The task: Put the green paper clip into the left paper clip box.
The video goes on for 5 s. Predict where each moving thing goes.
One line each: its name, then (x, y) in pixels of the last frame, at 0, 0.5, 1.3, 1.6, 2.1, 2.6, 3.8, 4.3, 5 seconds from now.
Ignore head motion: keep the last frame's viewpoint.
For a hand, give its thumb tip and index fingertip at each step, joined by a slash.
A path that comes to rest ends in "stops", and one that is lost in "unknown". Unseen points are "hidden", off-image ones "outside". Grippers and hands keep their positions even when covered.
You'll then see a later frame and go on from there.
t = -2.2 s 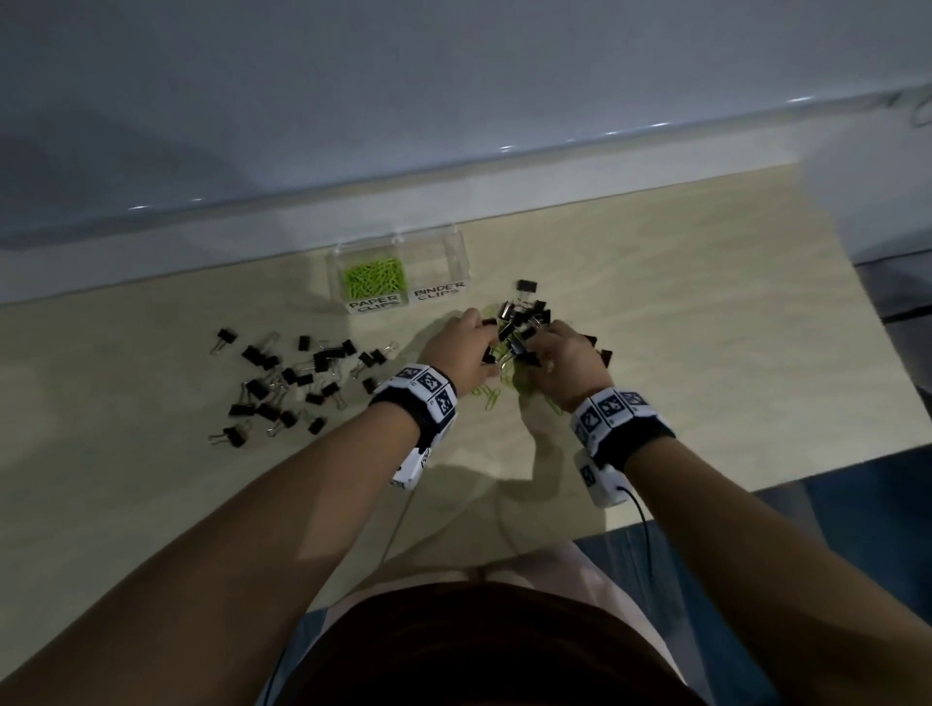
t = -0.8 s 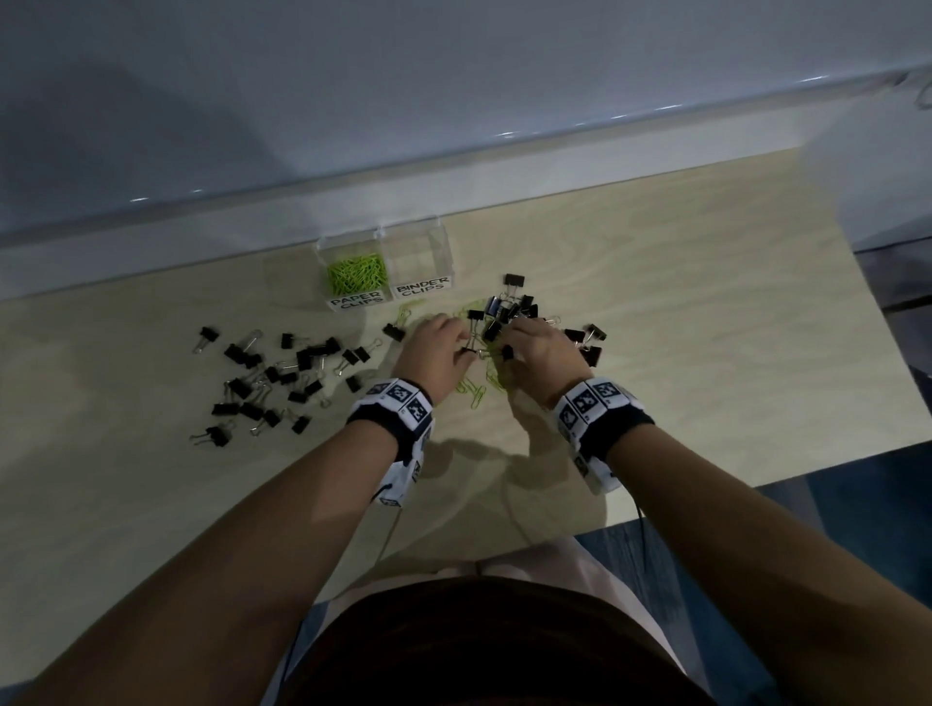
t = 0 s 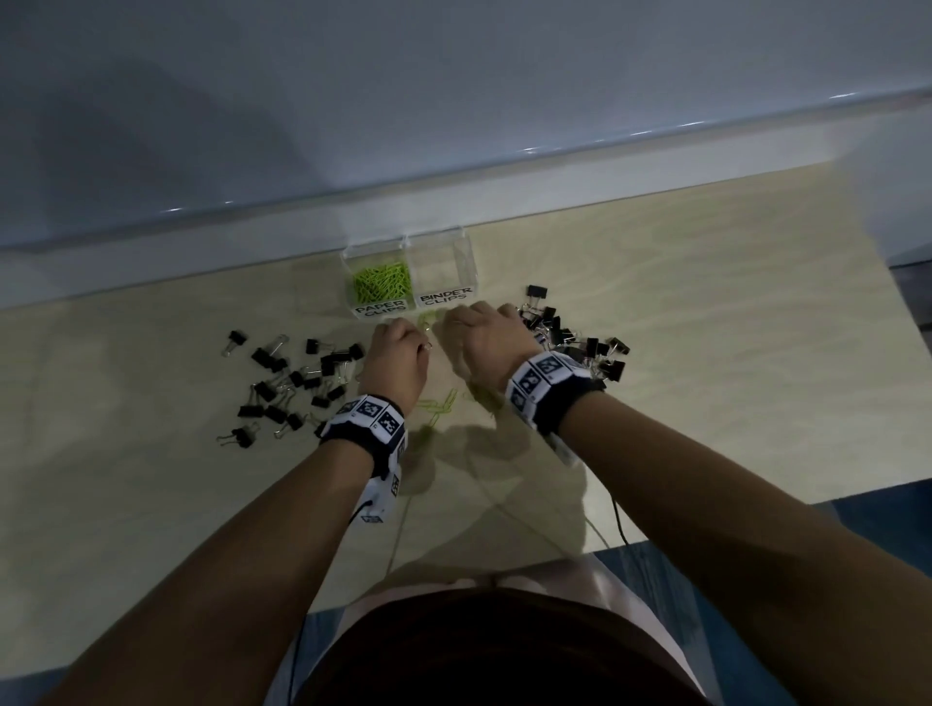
left hand: (421, 347)/(421, 345) (408, 356)/(407, 359) (504, 350)/(503, 342) (448, 337)/(449, 329) (495, 340)/(499, 324) (515, 370)/(531, 343) (503, 411)/(518, 392) (553, 409)/(559, 362) (466, 406)/(456, 357)
right hand: (462, 354)/(445, 334) (481, 385)/(465, 343) (519, 352)/(521, 342) (583, 334)/(588, 327) (524, 325)/(512, 310) (567, 360)/(556, 359) (583, 409)/(583, 377) (576, 379)/(574, 349) (549, 410)/(544, 411)

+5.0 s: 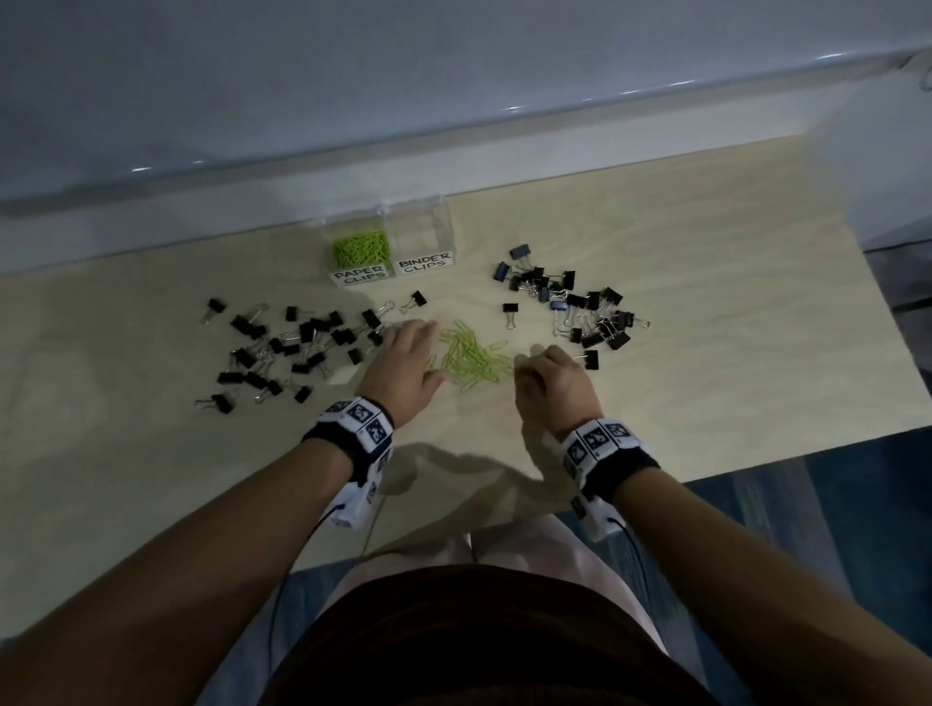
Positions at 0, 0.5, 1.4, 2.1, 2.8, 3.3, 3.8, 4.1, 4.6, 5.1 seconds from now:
bunch of green paper clips: (472, 357) (455, 362) (447, 368) (445, 368) (433, 366) (428, 370) (428, 370) (428, 370) (447, 381) (451, 380)
left hand: (445, 369)/(435, 322) (409, 407)/(387, 350) (420, 368)/(416, 366) (354, 232)/(353, 229) (438, 386)/(428, 351) (422, 360)/(417, 357) (342, 243)/(337, 240) (364, 281)/(363, 262) (428, 379)/(425, 359) (448, 387)/(445, 368)
right hand: (526, 372)/(522, 374) (469, 375)/(481, 320) (482, 351)/(476, 343) (439, 255)/(427, 260) (464, 383)/(457, 361) (479, 357)/(474, 356) (383, 238)/(376, 238) (414, 264)/(405, 269) (487, 383)/(467, 355) (484, 381)/(476, 371)

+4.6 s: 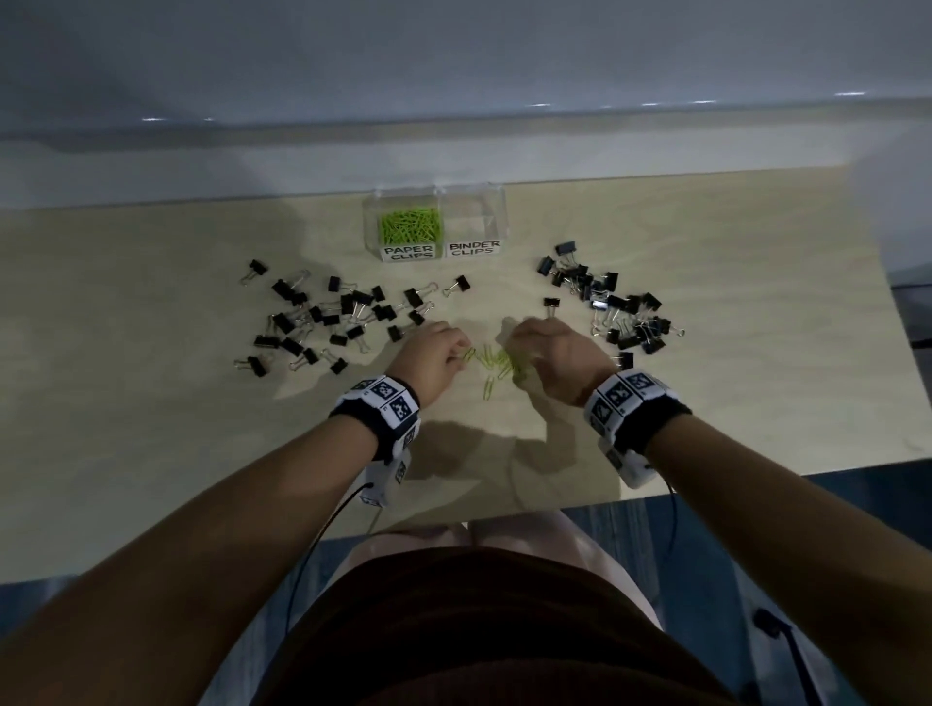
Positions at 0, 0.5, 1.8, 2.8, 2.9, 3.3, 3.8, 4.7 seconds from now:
left hand: (466, 363)/(465, 343) (485, 373)/(483, 354) (409, 203)/(412, 198) (469, 369)/(471, 359) (457, 365)/(466, 354) (444, 376)/(459, 368) (439, 329)/(437, 329) (481, 358)/(464, 346)
right hand: (525, 373)/(507, 343) (522, 371)/(514, 361) (470, 244)/(463, 233) (507, 370)/(506, 367) (513, 372)/(509, 363) (534, 399)/(522, 375) (515, 347)/(514, 338) (497, 276)/(492, 280)

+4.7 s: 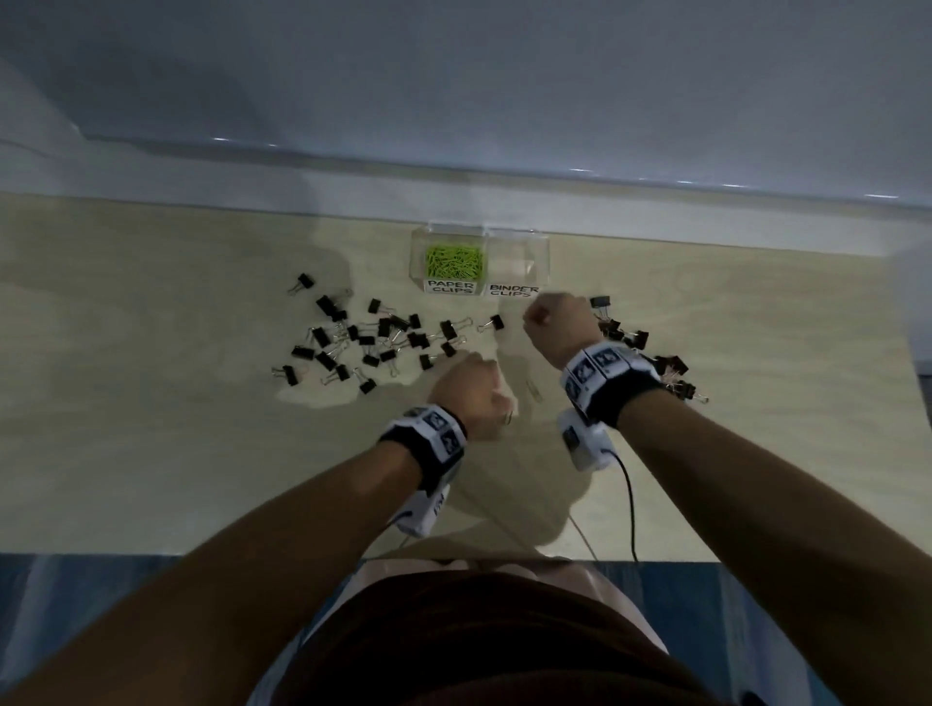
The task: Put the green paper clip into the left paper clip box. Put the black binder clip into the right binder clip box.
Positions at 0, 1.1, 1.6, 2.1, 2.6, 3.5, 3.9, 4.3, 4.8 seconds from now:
black binder clip: (497, 323) (493, 321) (471, 343) hidden hidden hidden hidden hidden hidden
left hand: (506, 398)/(490, 383) (455, 311)/(459, 306) (420, 320)/(425, 302) (402, 341)/(413, 325) (431, 343)/(430, 332) (412, 312)/(418, 293) (403, 297)/(412, 287) (386, 305)/(393, 305) (364, 353)/(370, 336)
right hand: (533, 322)/(527, 324) (504, 324)/(485, 316) (462, 351)/(455, 330) (479, 376)/(463, 361) (499, 351)/(502, 345) (430, 368)/(413, 352) (424, 355)/(426, 353) (421, 354)/(420, 346) (474, 363)/(471, 349)

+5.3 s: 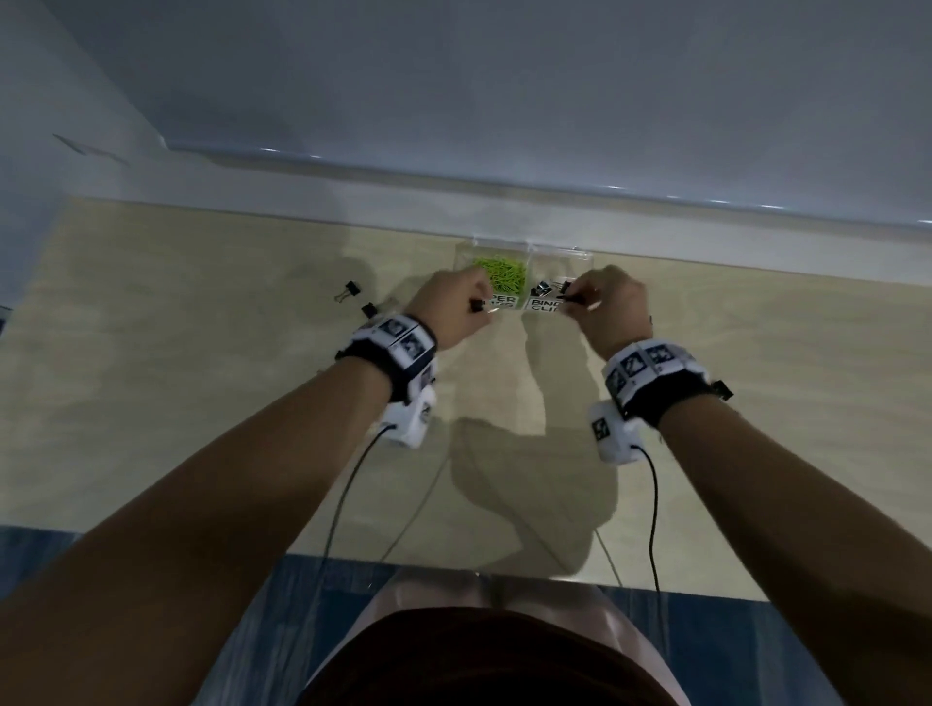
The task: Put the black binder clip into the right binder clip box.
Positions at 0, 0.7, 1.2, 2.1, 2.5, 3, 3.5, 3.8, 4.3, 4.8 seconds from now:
black binder clip: (332, 378) (332, 378) (332, 378) (332, 378) (332, 378) (332, 378) (318, 362) (308, 351) hidden hidden
left hand: (492, 315)/(488, 296) (338, 295)/(354, 277) (339, 295)/(349, 287) (429, 325)/(428, 312) (574, 255)/(555, 245) (337, 353)/(333, 349) (348, 345)/(345, 340) (303, 341)/(307, 332) (352, 406)/(342, 382) (422, 348)/(421, 332)
right hand: (562, 304)/(567, 296) (443, 319)/(422, 311) (433, 311)/(427, 306) (506, 367)/(500, 357) (580, 278)/(587, 258) (430, 354)/(414, 345) (408, 341)/(400, 332) (421, 340)/(421, 332) (440, 374)/(421, 355) (516, 330)/(521, 331)

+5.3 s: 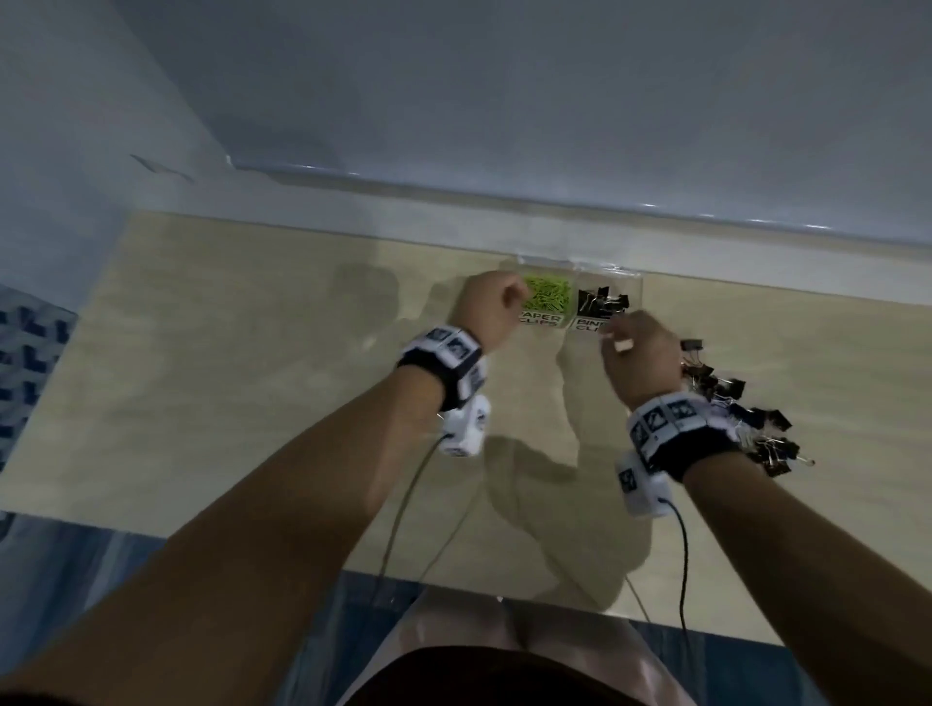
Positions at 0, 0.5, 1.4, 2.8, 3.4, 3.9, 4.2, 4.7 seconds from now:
black binder clip: (667, 398) (667, 398) (667, 398) (667, 398) (666, 400) (664, 402) (666, 320) hidden
black binder clip: (406, 358) (407, 358) (401, 397) hidden hidden hidden hidden hidden
black binder clip: (450, 420) (450, 420) (450, 420) (456, 424) (515, 406) (608, 287) hidden hidden
left hand: (507, 303)/(521, 301) (407, 364)/(416, 350) (417, 406)/(410, 396) (457, 440)/(456, 432) (519, 417)/(512, 406) (614, 298)/(613, 288) (605, 366)/(600, 369) (655, 373)/(678, 360)
right hand: (610, 339)/(600, 332) (473, 414)/(459, 407) (492, 405)/(484, 400) (491, 406)/(490, 403) (675, 394)/(661, 386) (667, 403)/(658, 405) (650, 318)/(646, 322) (700, 350)/(689, 350)

